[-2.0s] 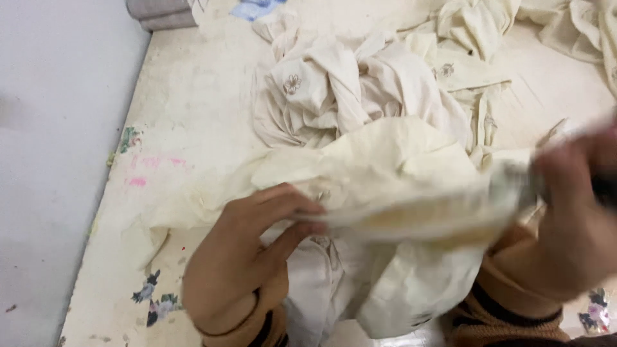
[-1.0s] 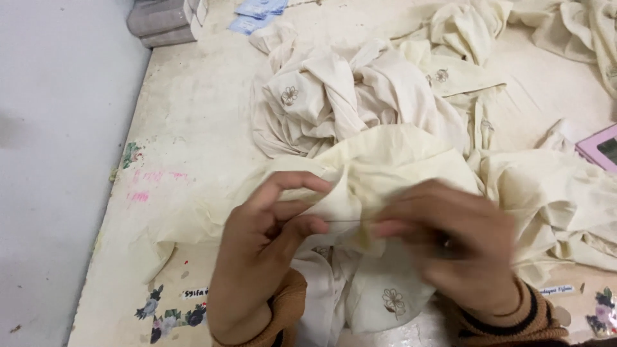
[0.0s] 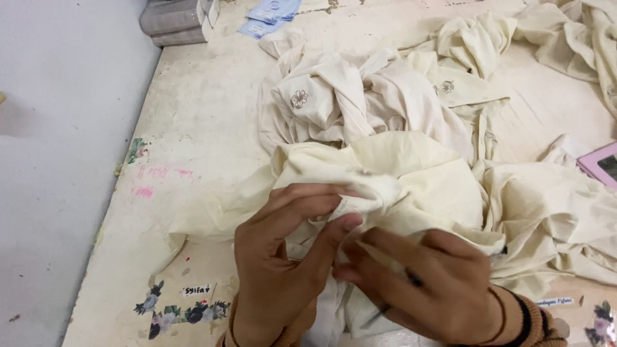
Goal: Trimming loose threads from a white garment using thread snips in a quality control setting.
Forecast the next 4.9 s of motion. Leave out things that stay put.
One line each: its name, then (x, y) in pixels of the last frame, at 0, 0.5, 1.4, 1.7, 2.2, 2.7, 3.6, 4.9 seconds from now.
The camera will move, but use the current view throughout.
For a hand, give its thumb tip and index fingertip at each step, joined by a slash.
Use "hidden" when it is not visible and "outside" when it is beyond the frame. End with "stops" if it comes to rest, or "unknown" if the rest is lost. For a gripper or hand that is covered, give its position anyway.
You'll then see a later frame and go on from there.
cream embroidered shirt: (371, 193) (389, 192) (391, 193) (393, 193) (381, 193) (379, 192) (372, 203) (370, 194)
teal and black thread snips: (410, 284) (479, 295) (466, 281) (466, 318) (429, 241) (458, 260) (526, 269) (427, 243)
left hand: (356, 216)/(347, 215) (374, 230)/(392, 240) (367, 233)/(397, 240) (372, 248)/(405, 260) (362, 244)/(392, 249) (359, 242)/(386, 248) (352, 254)/(375, 262) (271, 199)/(272, 201)
right hand: (351, 269)/(365, 254) (417, 243)/(425, 233) (409, 238)/(418, 234) (408, 277)/(414, 270) (430, 239)/(417, 226) (428, 275)/(434, 230) (478, 231)/(477, 223) (400, 225)/(403, 211)

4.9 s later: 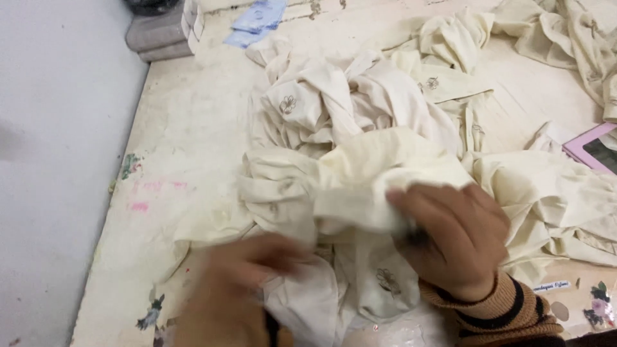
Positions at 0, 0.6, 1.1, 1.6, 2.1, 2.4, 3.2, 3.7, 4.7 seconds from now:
cream embroidered shirt: (357, 193) (356, 189) (347, 203) (368, 182) (380, 183) (380, 187) (376, 183) (378, 189) (372, 194)
teal and black thread snips: (415, 237) (468, 237) (460, 209) (439, 272) (531, 304) (474, 320) (506, 310) (481, 266) (493, 265)
left hand: (258, 205)/(261, 206) (329, 246)/(331, 254) (160, 196)/(182, 245) (341, 209)/(350, 249) (334, 214)/(362, 237) (352, 217)/(333, 271) (346, 207)/(329, 260) (382, 235)/(372, 239) (377, 241)/(357, 261)
right hand: (388, 221)/(389, 208) (411, 230)/(413, 224) (416, 203)/(413, 193) (382, 243)/(398, 219) (456, 259)/(455, 255) (435, 285)/(405, 282) (463, 301)/(478, 301) (401, 236)/(412, 225) (499, 305)/(486, 242)

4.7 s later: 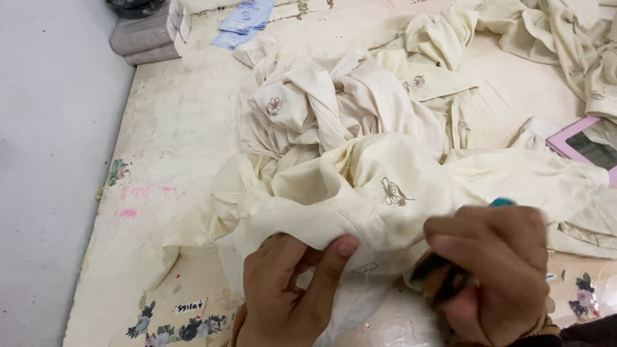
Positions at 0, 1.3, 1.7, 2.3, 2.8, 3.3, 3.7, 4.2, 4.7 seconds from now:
teal and black thread snips: (453, 265) (460, 326) (451, 310) (455, 240) (452, 237) (469, 239) (472, 245) (468, 296) (461, 292)
left hand: (347, 244)/(329, 265) (351, 238)/(282, 179) (354, 241)/(272, 181) (351, 247)/(277, 190) (361, 244)/(285, 189) (357, 241)/(278, 185) (360, 242)/(282, 189) (354, 241)/(313, 203) (326, 232)/(303, 219)
right hand: (457, 305)/(449, 242) (382, 293)/(393, 274) (461, 335)/(435, 283) (414, 255)/(403, 247) (414, 259)/(398, 243) (423, 260)/(408, 246) (433, 252)/(410, 255) (404, 260)/(399, 242) (398, 295)/(385, 276)

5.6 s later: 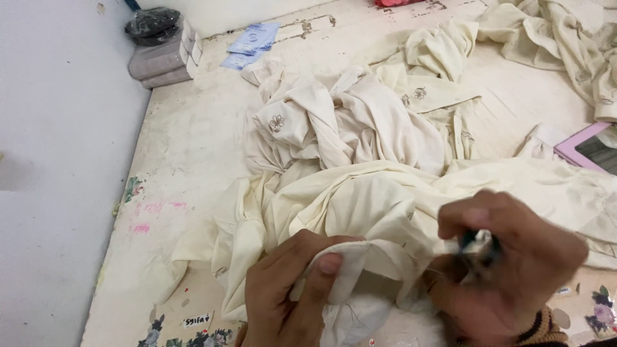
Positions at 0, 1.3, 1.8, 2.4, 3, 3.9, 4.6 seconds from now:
cream embroidered shirt: (342, 222) (344, 230) (334, 231) (349, 229) (344, 231) (366, 229) (354, 229)
teal and black thread snips: (479, 253) (471, 285) (457, 291) (508, 288) (397, 268) (599, 190) (559, 220)
left hand: (331, 257)/(358, 247) (342, 261)/(352, 261) (336, 266)/(338, 264) (331, 298)/(350, 281) (339, 287)/(339, 294) (295, 255)/(312, 255) (344, 284)/(291, 292)
right hand: (444, 299)/(451, 222) (415, 265)/(406, 271) (475, 249)/(441, 254) (428, 265)/(424, 250) (392, 257)/(390, 258) (563, 160)/(560, 160) (481, 192)/(484, 191)

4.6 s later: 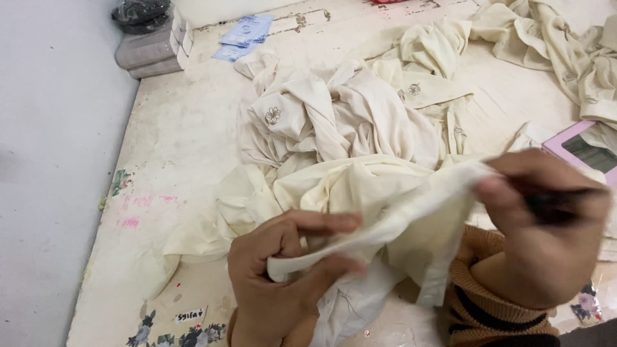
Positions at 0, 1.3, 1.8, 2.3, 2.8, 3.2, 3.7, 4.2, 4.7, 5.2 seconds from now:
cream embroidered shirt: (362, 212) (358, 211) (375, 218) (401, 224) (402, 213) (376, 223) (301, 183) (339, 236) (328, 218) (319, 217)
teal and black thread snips: (559, 202) (507, 302) (582, 190) outside (548, 164) (505, 153) (563, 102) (427, 147) (301, 264) (389, 215)
left hand: (356, 264)/(301, 273) (325, 214)/(279, 258) (330, 229)/(328, 214) (316, 219)/(300, 221) (288, 234)/(292, 217) (273, 249)/(285, 246) (22, 144)/outside (211, 203)/(210, 195) (256, 246)/(251, 262) (277, 243)/(272, 243)
right hand: (484, 177)/(487, 177) (462, 288)/(427, 280) (511, 170)/(507, 188) (600, 162)/(548, 189) outside/(616, 148) (451, 168)/(431, 136) (469, 56)/(514, 28) (394, 152)/(403, 139) (305, 272)/(294, 263) (365, 237)/(361, 210)

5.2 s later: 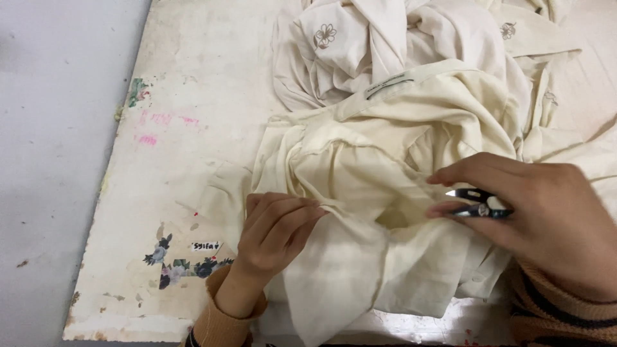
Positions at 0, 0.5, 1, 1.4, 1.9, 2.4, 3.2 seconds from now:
cream embroidered shirt: (381, 188) (393, 181) (364, 179) (356, 181) (359, 180) (355, 180) (345, 181)
teal and black thread snips: (479, 203) (403, 245) (375, 225) (373, 229) (515, 223) (376, 284) (404, 251)
left hand: (321, 210)/(316, 210) (352, 261)/(333, 233) (355, 264)/(314, 263) (353, 261)/(322, 261) (351, 267)/(332, 246) (337, 259)/(302, 243) (333, 275)/(297, 254)
right hand: (436, 223)/(436, 188) (364, 240)/(355, 237) (386, 238)/(366, 195) (364, 238)/(377, 213) (466, 228)/(471, 244) (343, 260)/(337, 239) (358, 269)/(349, 250)

